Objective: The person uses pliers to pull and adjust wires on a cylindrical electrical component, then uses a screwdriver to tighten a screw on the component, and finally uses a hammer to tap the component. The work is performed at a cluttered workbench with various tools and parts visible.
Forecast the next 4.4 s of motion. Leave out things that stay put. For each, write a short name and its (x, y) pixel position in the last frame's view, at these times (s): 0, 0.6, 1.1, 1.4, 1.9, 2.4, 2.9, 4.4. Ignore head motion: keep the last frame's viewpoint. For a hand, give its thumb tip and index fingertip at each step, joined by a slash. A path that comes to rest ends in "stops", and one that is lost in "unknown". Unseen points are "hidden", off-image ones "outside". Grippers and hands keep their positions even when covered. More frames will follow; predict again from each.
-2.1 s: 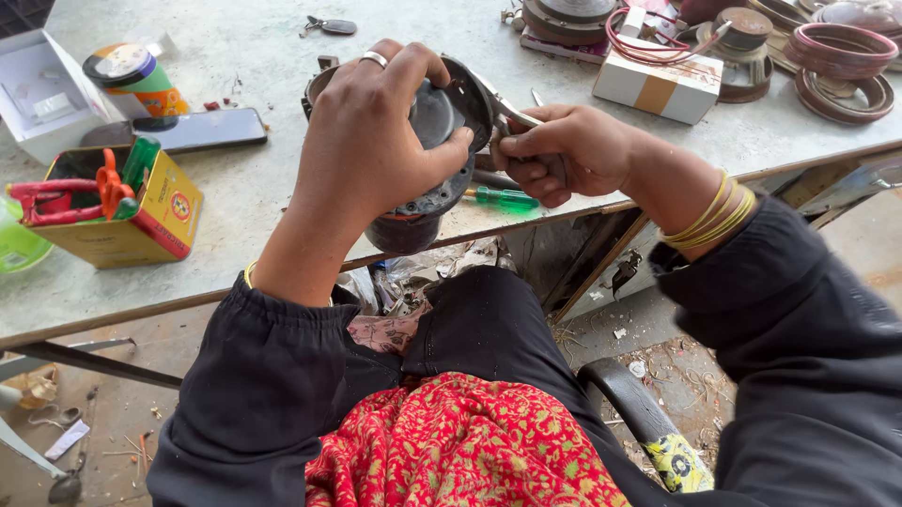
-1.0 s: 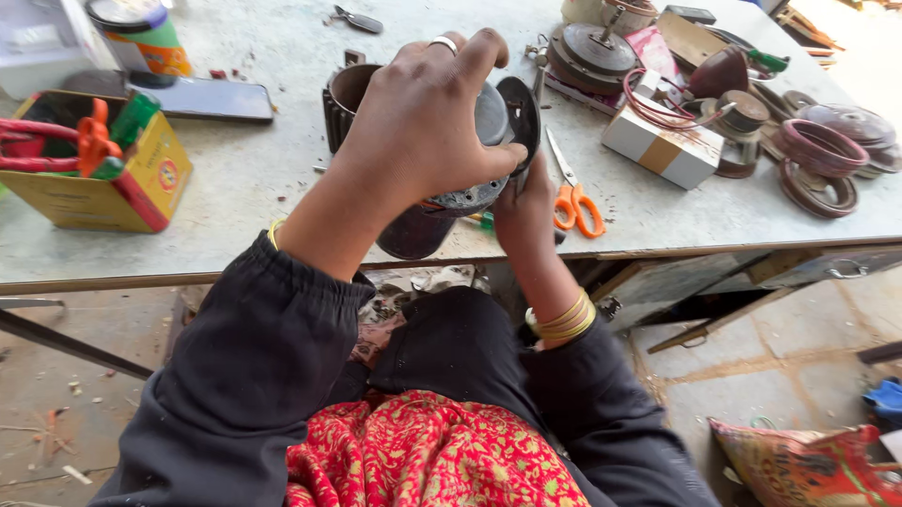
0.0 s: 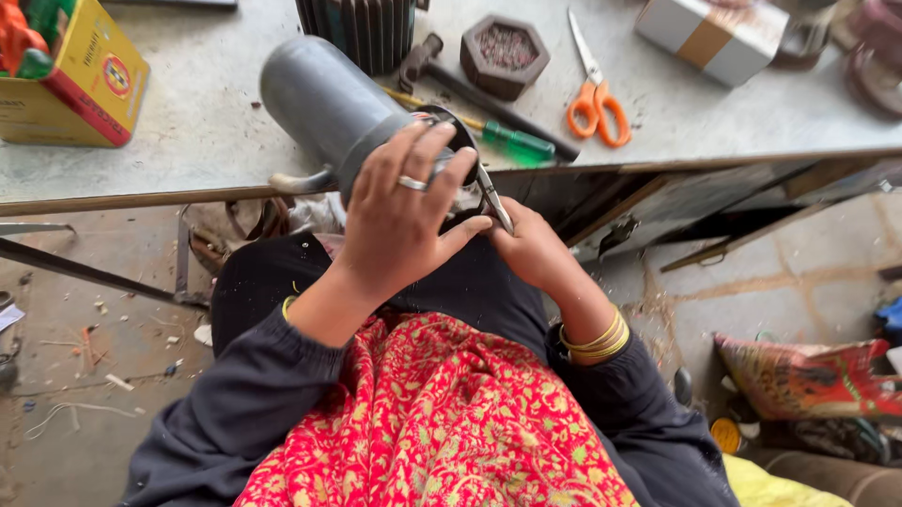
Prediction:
grey cylindrical electrical component: (359, 130) (350, 155) (345, 158) (345, 160) (325, 172) (337, 165) (331, 157) (315, 152)
metal long-nose pliers: (493, 200) (478, 208) (464, 207) (453, 210) (458, 229) (468, 260) (458, 231) (459, 258)
left hand: (485, 218)/(467, 154) (412, 168)/(392, 133) (402, 156)/(389, 133) (392, 166)/(384, 143) (372, 202)/(380, 172) (378, 180)/(378, 155) (385, 154)/(380, 133) (380, 157)/(373, 140)
right hand: (486, 225)/(482, 218) (465, 237)/(470, 246) (443, 220)/(445, 228) (452, 237)/(456, 243) (453, 261)/(454, 262) (467, 290)/(464, 282) (445, 244)/(449, 240) (471, 298)/(450, 275)

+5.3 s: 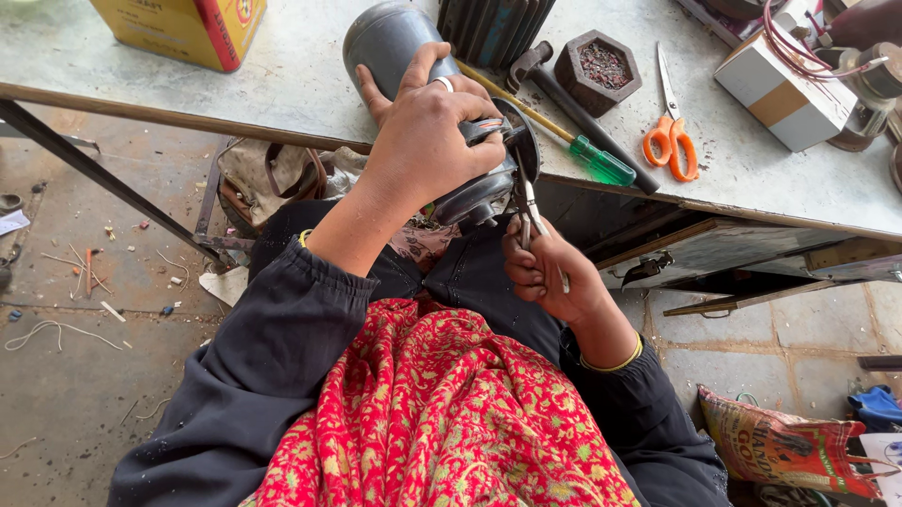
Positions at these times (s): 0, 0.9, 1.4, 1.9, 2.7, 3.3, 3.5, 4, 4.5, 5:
metal long-nose pliers: (533, 218) (514, 218) (529, 213) (538, 216) (518, 295) (586, 149) (561, 132) (550, 152) (558, 183) (635, 255)
left hand: (491, 141)/(492, 126) (504, 148)/(488, 129) (498, 145)/(490, 124) (497, 146)/(488, 129) (501, 125)/(489, 115) (504, 122)/(492, 115) (504, 127)/(492, 118) (511, 152)/(499, 135) (464, 151)/(464, 129) (460, 153)/(460, 130)
right hand: (555, 235)/(514, 233) (491, 244)/(501, 244) (519, 256)/(531, 252) (531, 264)/(532, 254) (510, 328)/(490, 286) (553, 180)/(552, 159) (538, 164)/(533, 143) (535, 175)/(524, 158) (520, 212)/(526, 178) (591, 244)/(586, 232)

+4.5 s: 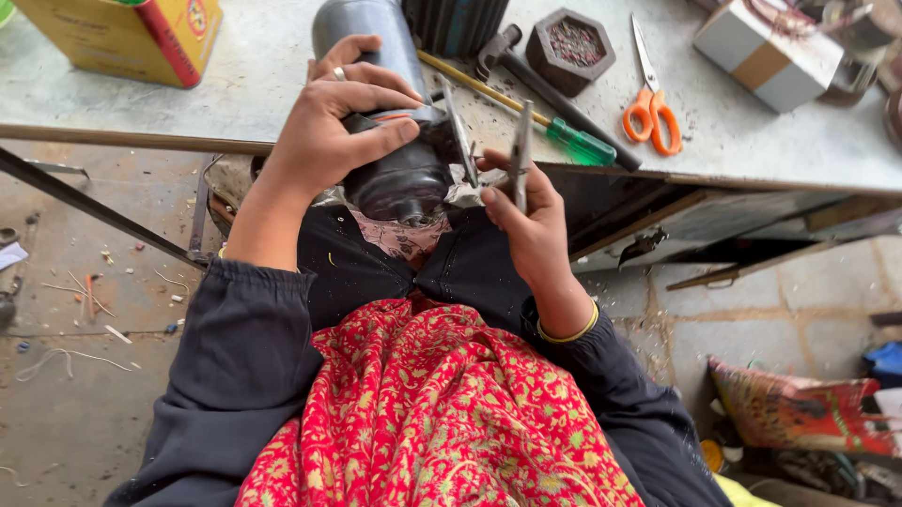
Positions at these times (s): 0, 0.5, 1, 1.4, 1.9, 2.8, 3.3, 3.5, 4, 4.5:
grey cylindrical electrical component: (383, 110) (389, 106) (390, 106) (388, 97) (384, 98) (373, 105) (370, 101) (368, 99) (364, 110) (363, 133)
metal long-nose pliers: (520, 158) (601, 223) (682, 211) (553, 170) (520, 201) (497, 182) (493, 174) (484, 220) (500, 229) (495, 211)
left hand: (412, 136)/(411, 113) (408, 139)/(407, 116) (396, 135)/(400, 113) (411, 119)/(407, 98) (432, 108)/(425, 98) (430, 111)/(422, 107) (430, 108)/(424, 105) (431, 107)/(423, 104) (430, 111)/(418, 101) (431, 114)/(420, 92)
right hand: (485, 192)/(488, 156) (555, 217)/(550, 205) (616, 207)/(607, 199) (521, 209)/(532, 198) (513, 221)/(509, 198) (497, 208)/(503, 183) (495, 206)/(496, 184) (478, 244)/(469, 215) (487, 252)/(468, 234) (473, 209)/(474, 197)

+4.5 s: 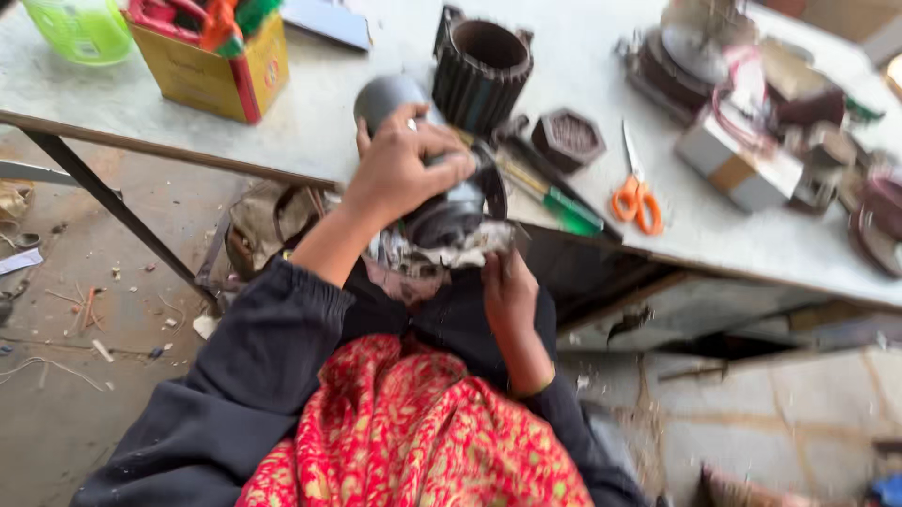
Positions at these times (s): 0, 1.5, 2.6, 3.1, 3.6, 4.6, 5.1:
grey cylindrical electrical component: (419, 158) (429, 137) (431, 138) (432, 140) (440, 138) hidden hidden
metal long-nose pliers: (513, 246) (527, 220) (534, 199) (587, 187) (557, 137) outside outside
left hand: (479, 151)/(471, 134) (471, 151)/(465, 141) (459, 158)/(457, 147) stops
right hand: (495, 242)/(497, 231) (498, 225)/(495, 207) (510, 208)/(508, 212) (538, 194)/(537, 182) (522, 159)/(524, 159) (675, 339)/(664, 341) outside

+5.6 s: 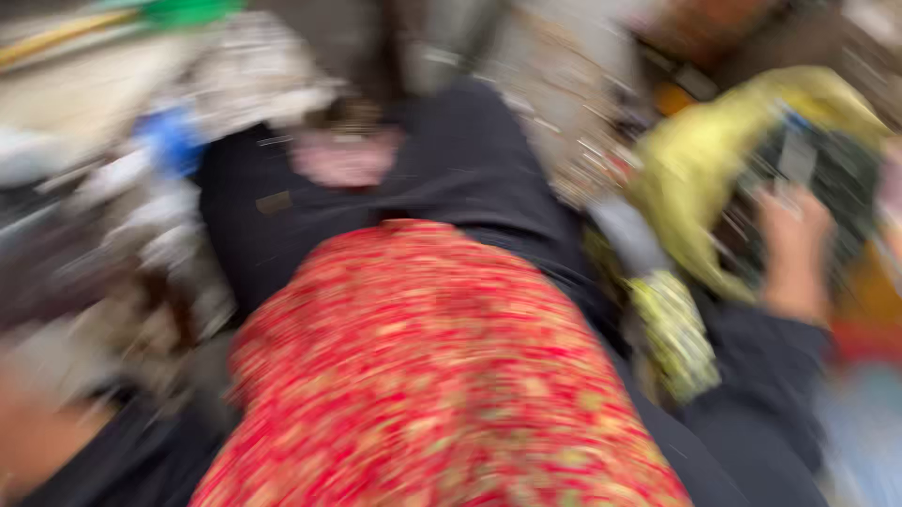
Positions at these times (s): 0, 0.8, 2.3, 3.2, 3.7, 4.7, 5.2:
grey cylindrical electrical component: hidden outside outside (89, 177) (86, 177) (294, 233) (297, 257)
metal long-nose pliers: (792, 162) (394, 170) (288, 211) (287, 224) (277, 253) (323, 204) (314, 197)
left hand: (106, 112)/(76, 99) outside (170, 232)/outside (51, 282)/outside (42, 293)/outside (270, 228)/(247, 219) (236, 227)/(235, 243)
right hand: (760, 189)/(771, 189) (426, 171)/(382, 157) (291, 230)/(261, 227) (292, 244)/(257, 228) (285, 273)/(245, 252) (324, 220)/(289, 192) (327, 221)/(293, 196)

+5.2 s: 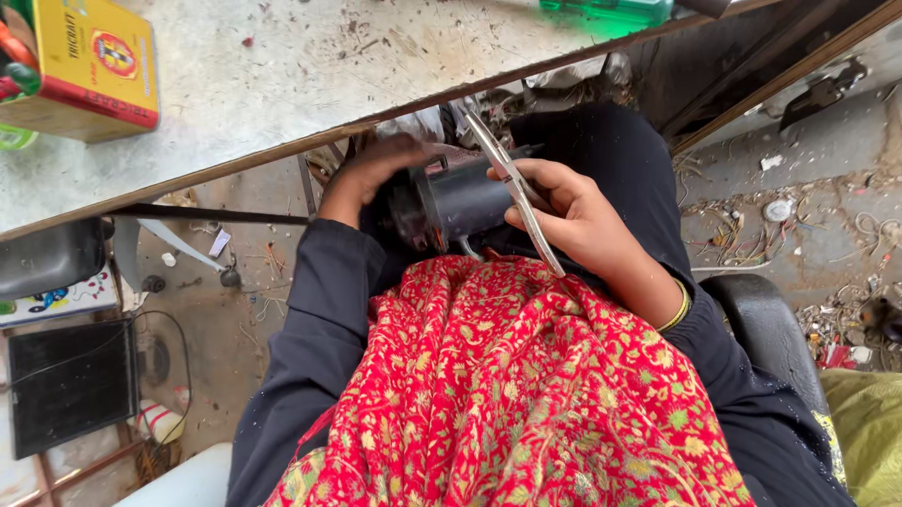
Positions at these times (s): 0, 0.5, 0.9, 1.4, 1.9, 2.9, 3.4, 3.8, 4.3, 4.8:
grey cylindrical electrical component: (458, 201) (465, 210) (373, 256) (282, 145) outside outside outside outside outside outside
metal long-nose pliers: (513, 187) (533, 221) (677, 216) (590, 202) (480, 209) (406, 145) (420, 151) (381, 227) (406, 146) (389, 140)
left hand: (431, 148)/(421, 155) (429, 222)/(426, 171) (271, 288)/(271, 217) (153, 184)/(122, 90) outside outside outside outside outside outside
right hand: (509, 217)/(497, 173) (536, 248)/(513, 196) (664, 259)/(628, 186) (572, 246)/(544, 183) (477, 235)/(453, 204) (413, 154)/(376, 146) (425, 182)/(404, 165) (395, 251)/(378, 234) (399, 178)/(381, 166) (403, 84)/(348, 174)

